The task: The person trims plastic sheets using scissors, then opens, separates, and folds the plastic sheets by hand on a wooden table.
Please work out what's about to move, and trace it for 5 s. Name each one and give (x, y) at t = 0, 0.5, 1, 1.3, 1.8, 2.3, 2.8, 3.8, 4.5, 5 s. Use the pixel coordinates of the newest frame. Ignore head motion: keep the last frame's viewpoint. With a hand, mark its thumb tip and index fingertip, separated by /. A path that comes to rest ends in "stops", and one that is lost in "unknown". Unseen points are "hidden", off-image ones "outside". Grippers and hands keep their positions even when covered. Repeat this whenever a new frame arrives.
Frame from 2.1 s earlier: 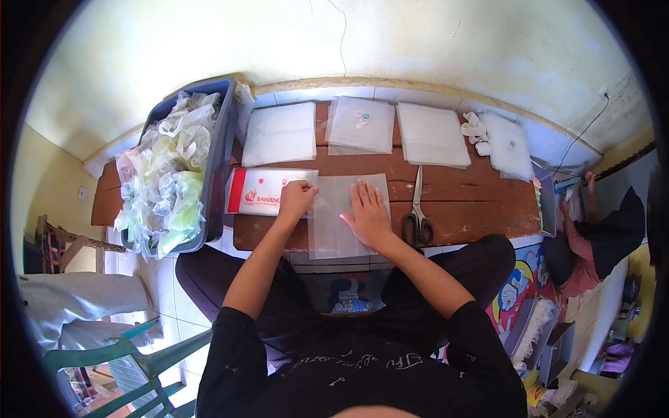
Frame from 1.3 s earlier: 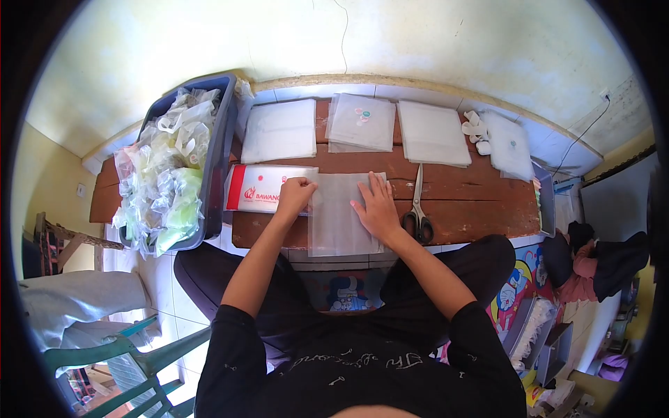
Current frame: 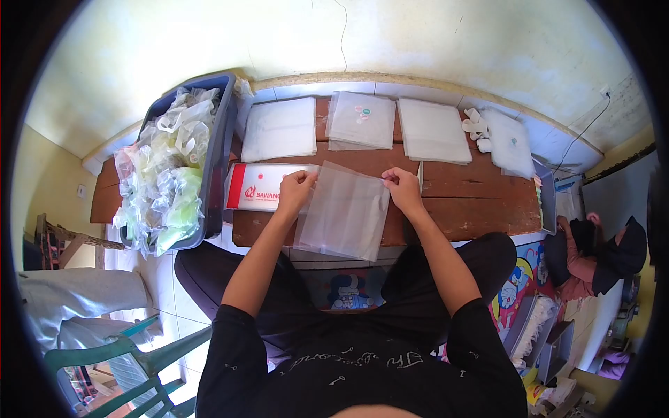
translucent plastic sheet: (344, 211) (341, 212) (338, 213) (336, 212) (332, 208) (342, 207) (346, 208) (363, 201) (359, 199) (359, 197)
right hand: (385, 182)/(385, 176) (382, 181)/(381, 175) (380, 184)/(379, 176) (376, 186)/(377, 176) (368, 189)/(377, 182) (374, 184)/(376, 173) (378, 184)/(379, 172) (392, 169)/(395, 156) (391, 172)/(392, 161) (392, 172)/(393, 161)

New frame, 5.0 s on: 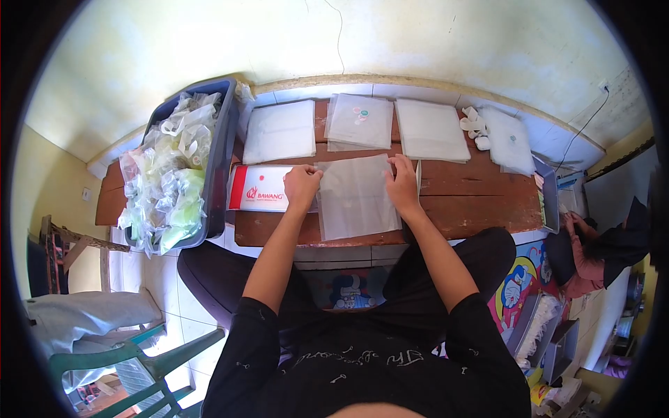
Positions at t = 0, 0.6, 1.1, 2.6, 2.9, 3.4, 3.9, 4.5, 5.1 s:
left hand: (320, 173)/(314, 173) (319, 172)/(313, 173) (320, 173)/(315, 173) (360, 194)/(353, 173) (362, 195)/(355, 173) unknown
right hand: (390, 171)/(391, 160) (410, 199)/(412, 187) (387, 173)/(392, 164) (364, 183)/(369, 165) (365, 183)/(369, 165) (364, 184)/(368, 165) (365, 183)/(367, 165) (370, 181)/(376, 160) (391, 156)/(396, 151)

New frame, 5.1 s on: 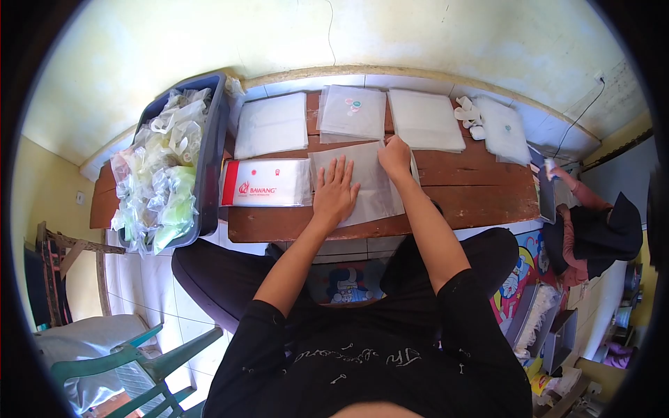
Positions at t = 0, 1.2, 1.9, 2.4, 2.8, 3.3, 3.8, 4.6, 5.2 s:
translucent plastic sheet: (363, 183) (350, 178) (324, 161) (343, 175) (343, 175) (343, 174) stops
right hand: (385, 146)/(390, 141) (367, 148)/(370, 144) (350, 140)/(352, 133) (367, 157)/(370, 155) (367, 155)/(371, 153) (367, 155)/(372, 152) (367, 154)/(374, 143) (357, 171)/(364, 150) (419, 191)/(424, 182)

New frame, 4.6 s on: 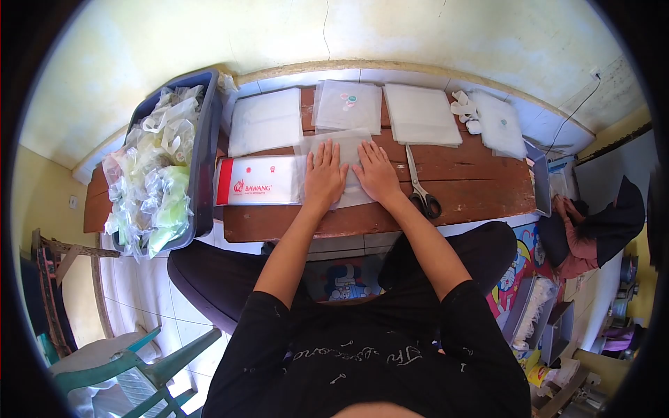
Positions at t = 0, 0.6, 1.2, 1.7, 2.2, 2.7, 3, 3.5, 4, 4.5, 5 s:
black-handled scissors: (416, 186) (416, 186) (417, 188) (419, 220) (408, 244) (403, 235) (400, 229) (400, 225) (396, 221) (400, 221) (399, 215)
right hand: (354, 167)/(361, 145) (417, 186)/(422, 177) (424, 208)/(426, 190) (421, 238)/(429, 223) (410, 260)/(419, 247) (406, 252)/(414, 238) (402, 244)/(412, 233) (403, 243)/(411, 231) (399, 238)/(409, 228) (404, 237)/(413, 229) (403, 231)/(411, 218)

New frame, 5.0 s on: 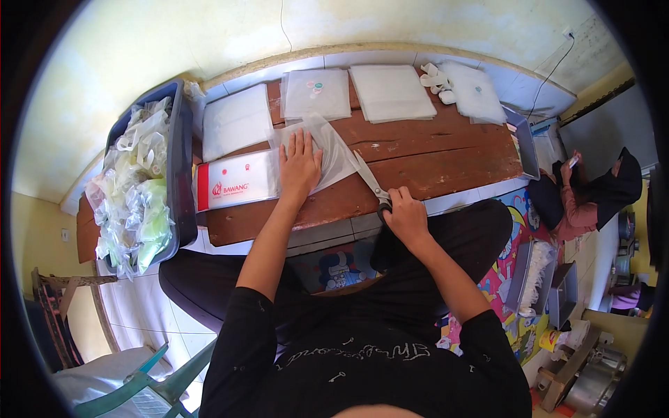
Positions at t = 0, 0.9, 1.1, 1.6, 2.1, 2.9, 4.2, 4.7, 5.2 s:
black-handled scissors: (382, 194) (375, 184) (375, 181) (376, 183) (375, 181) (374, 178) (374, 178) (363, 166) (370, 168)
right hand: (386, 210)/(392, 196) (380, 200)/(389, 191) (379, 197)/(386, 186) (379, 198)/(387, 187) (378, 197)/(387, 187) (375, 193)/(386, 182) (371, 193)/(386, 184) (360, 183)/(377, 173) (367, 184)/(383, 175)

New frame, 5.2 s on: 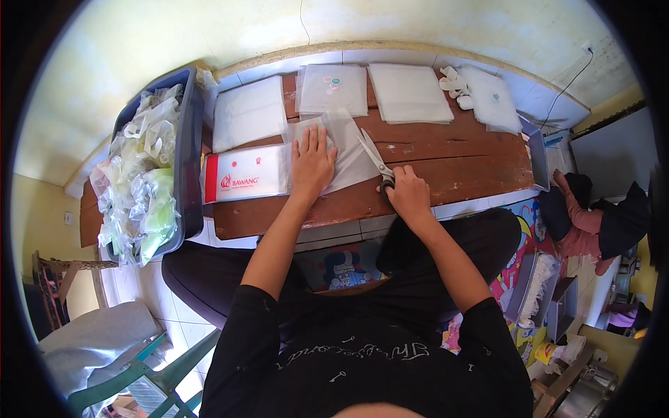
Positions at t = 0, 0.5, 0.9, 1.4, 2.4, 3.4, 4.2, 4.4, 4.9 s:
black-handled scissors: (385, 170) (379, 153) (380, 152) (381, 148) (374, 136) (385, 103) (396, 151) (392, 153) (391, 159)
right hand: (381, 187)/(397, 178) (382, 169)/(393, 160) (385, 166)/(393, 157) (383, 164)/(394, 155) (379, 152)/(389, 142) (384, 119)/(400, 113) (395, 166)/(407, 157) (394, 169)/(404, 159) (384, 145)/(387, 128)

